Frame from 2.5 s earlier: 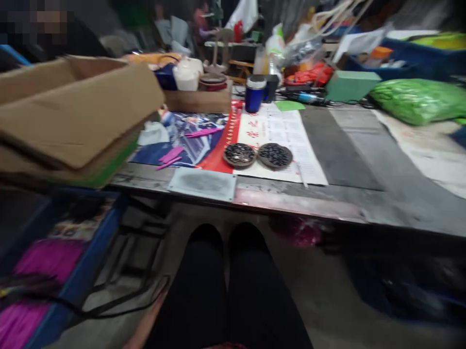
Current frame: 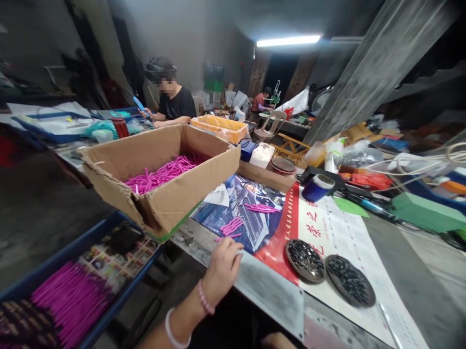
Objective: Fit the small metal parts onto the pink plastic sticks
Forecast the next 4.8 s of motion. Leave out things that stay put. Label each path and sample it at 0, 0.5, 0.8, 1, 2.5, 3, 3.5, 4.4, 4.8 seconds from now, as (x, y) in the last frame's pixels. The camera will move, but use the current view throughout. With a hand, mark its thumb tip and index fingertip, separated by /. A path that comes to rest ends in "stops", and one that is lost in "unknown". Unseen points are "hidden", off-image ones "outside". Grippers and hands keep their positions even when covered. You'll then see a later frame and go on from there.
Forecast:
pink plastic stick: (230, 237) (248, 249) (260, 258) (273, 267) (296, 327) (297, 314) (282, 301) (279, 296) (280, 294)
left hand: (237, 253)/(245, 252) (234, 233)/(239, 238) (245, 236)/(248, 242) (267, 269)/(271, 271) (293, 327)/(294, 333) (293, 315)/(294, 320) (283, 300)/(282, 308) (280, 296)/(275, 301) (284, 294)/(274, 295)

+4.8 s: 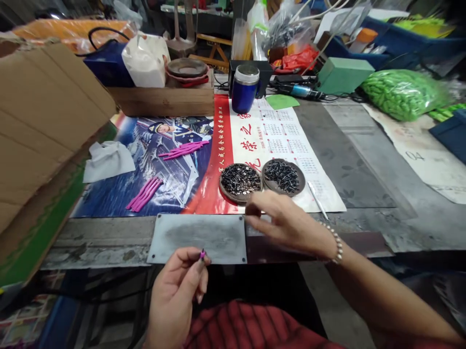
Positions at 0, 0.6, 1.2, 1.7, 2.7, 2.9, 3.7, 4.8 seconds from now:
pink plastic stick: (202, 256) (214, 265) (228, 250) (232, 249) (233, 262) (233, 267) (221, 277) (228, 266)
small metal part: hidden hidden (236, 247) (237, 248) (236, 263) (235, 271) (227, 276) (234, 266)
left hand: (204, 255)/(200, 256) (227, 274)/(211, 264) (239, 255)/(225, 252) (234, 251)/(233, 252) (229, 273)/(235, 276) (228, 275)/(233, 283) (213, 289)/(217, 283) (222, 280)/(227, 281)
right hand: (245, 217)/(250, 221) (233, 270)/(227, 270) (249, 258)/(237, 247) (243, 250)/(239, 254) (241, 267)/(235, 266) (232, 270)/(236, 277) (222, 276)/(218, 275) (230, 269)/(234, 268)

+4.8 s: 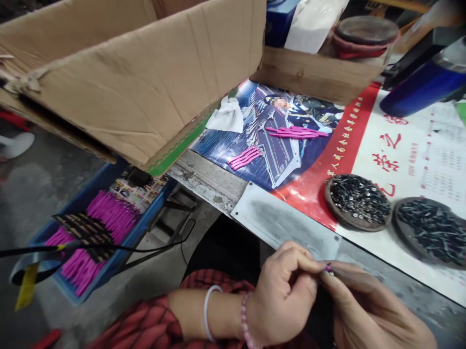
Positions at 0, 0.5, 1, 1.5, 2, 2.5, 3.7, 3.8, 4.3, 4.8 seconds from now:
pink plastic stick: (327, 269) (324, 266) (321, 264) (319, 262) (333, 281) hidden hidden hidden hidden (318, 261)
small metal part: (331, 273) (328, 271) (325, 269) (322, 266) hidden hidden hidden hidden hidden hidden
left hand: (315, 276)/(329, 283) (307, 278)/(317, 289) (312, 281)/(330, 289) (303, 264)/(320, 275) (318, 286)/(329, 301) (314, 286)/(327, 299) (311, 245)/(309, 254) (332, 261)/(324, 267) (317, 244)/(324, 257) (329, 270)/(316, 266)
right hand: (324, 272)/(328, 274) (316, 267)/(311, 273) unknown

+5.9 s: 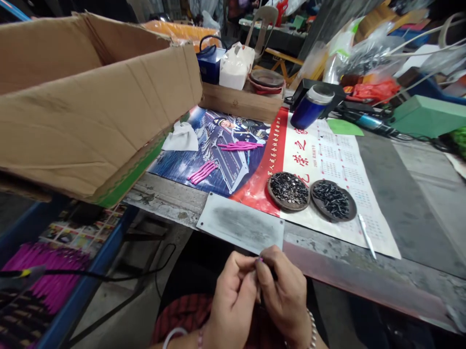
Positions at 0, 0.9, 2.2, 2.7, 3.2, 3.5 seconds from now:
pink plastic stick: (260, 260) (267, 267) hidden hidden (192, 166) (192, 166)
pink plastic stick: hidden hidden hidden (251, 145) (265, 150) (262, 222)
left hand: (256, 267)/(261, 270) (257, 270)/(269, 279) (207, 159)/(207, 157) (250, 146)/(247, 141) (269, 154)/(264, 155) (279, 221)/(271, 214)
right hand: (260, 258)/(259, 274) (275, 259)/(274, 273) unknown

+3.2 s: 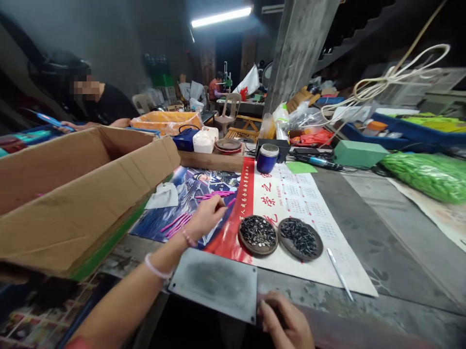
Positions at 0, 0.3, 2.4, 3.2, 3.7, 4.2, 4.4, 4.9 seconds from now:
pink plastic stick: (229, 204) (217, 277) hidden hidden hidden (230, 301) (226, 286) (232, 287)
small metal part: hidden hidden hidden hidden hidden (260, 242) (248, 270) (243, 287)
left hand: (232, 207)/(230, 207) (226, 275)/(229, 267) unknown

